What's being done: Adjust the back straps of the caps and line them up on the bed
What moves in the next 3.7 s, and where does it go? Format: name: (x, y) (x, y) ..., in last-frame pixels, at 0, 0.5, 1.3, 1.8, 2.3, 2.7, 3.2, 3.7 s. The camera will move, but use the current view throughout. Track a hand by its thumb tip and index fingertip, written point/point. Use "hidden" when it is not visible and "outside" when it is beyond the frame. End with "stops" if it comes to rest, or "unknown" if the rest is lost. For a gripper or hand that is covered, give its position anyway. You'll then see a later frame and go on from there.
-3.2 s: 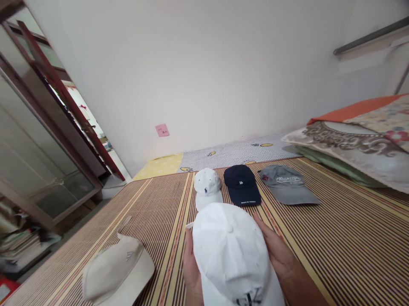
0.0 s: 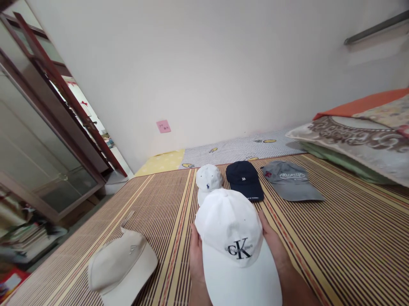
white CK baseball cap: (235, 248) (238, 246) (239, 249) (240, 247) (264, 236) (229, 215) (257, 204) (311, 222)
right hand: (256, 209)/(233, 207) (255, 210)/(232, 205) (260, 213)/(235, 215) (263, 212)/(240, 214) (287, 199)/(252, 197) (262, 210)/(249, 210) (292, 222)/(281, 212) (349, 251)/(350, 241)

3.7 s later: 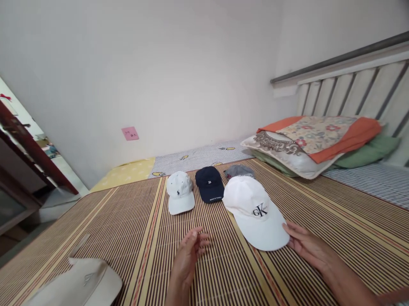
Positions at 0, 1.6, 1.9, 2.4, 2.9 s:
white CK baseball cap: (254, 211) (263, 228) stops
right hand: (277, 227)/(278, 221) (267, 191)/(263, 192) (263, 188)/(259, 191) unknown

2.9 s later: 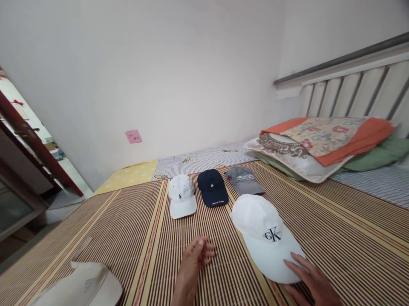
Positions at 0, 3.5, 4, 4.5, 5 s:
beige baseball cap: (82, 286) hidden (180, 265) (211, 251) (211, 258)
right hand: (291, 281)/(287, 263) (181, 287)/(184, 292) (202, 239)/(186, 255) (233, 221)/(224, 212) (241, 221)/(228, 219)

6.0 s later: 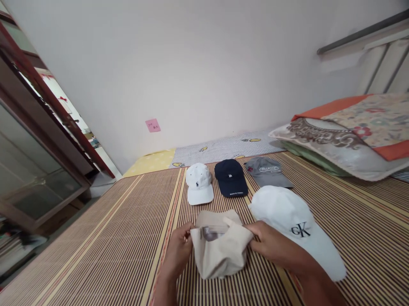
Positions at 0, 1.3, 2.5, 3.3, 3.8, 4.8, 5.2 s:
beige baseball cap: (219, 245) (219, 246) (226, 255) (222, 254) (222, 260) stops
left hand: (199, 233)/(194, 242) (197, 231)/(195, 236) (204, 237)/(204, 241) (199, 241)/(202, 242) (197, 241)/(199, 245) (201, 238)/(200, 243) (202, 235)/(203, 242)
right hand: (249, 245)/(247, 252) (235, 260)/(231, 251) (226, 220)/(219, 224) (223, 228)/(219, 238) (212, 240)/(217, 256) stops

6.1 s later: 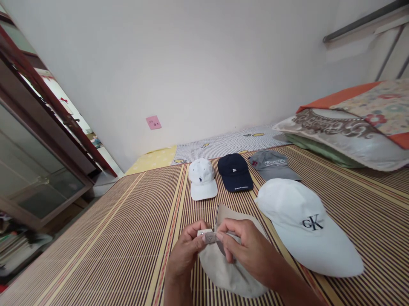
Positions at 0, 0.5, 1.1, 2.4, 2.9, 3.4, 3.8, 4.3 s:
beige baseball cap: (233, 258) (235, 258) (235, 257) (239, 271) stops
left hand: (208, 235)/(204, 242) (207, 237)/(205, 243) (212, 241)/(206, 246) (216, 242)/(213, 254) (219, 244)/(213, 255) (218, 250)/(214, 253) (220, 245)/(216, 258) (218, 244)/(214, 258)
right hand: (217, 233)/(223, 249) (225, 235)/(229, 245) (226, 228)/(222, 240) (221, 245)/(229, 255) (219, 246)/(230, 258) (237, 250)/(236, 255) (231, 252)/(238, 258) (229, 252)/(234, 258)

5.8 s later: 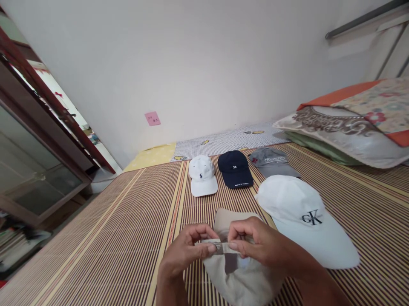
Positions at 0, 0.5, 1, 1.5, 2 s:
left hand: (218, 249)/(218, 246) (219, 246)/(218, 243) (216, 239)/(216, 239) (213, 233)/(212, 236) (210, 236)/(209, 240)
right hand: (230, 247)/(234, 253) (231, 242)/(229, 246) (243, 246)/(238, 245) (245, 258)/(242, 250) (248, 225)/(240, 229)

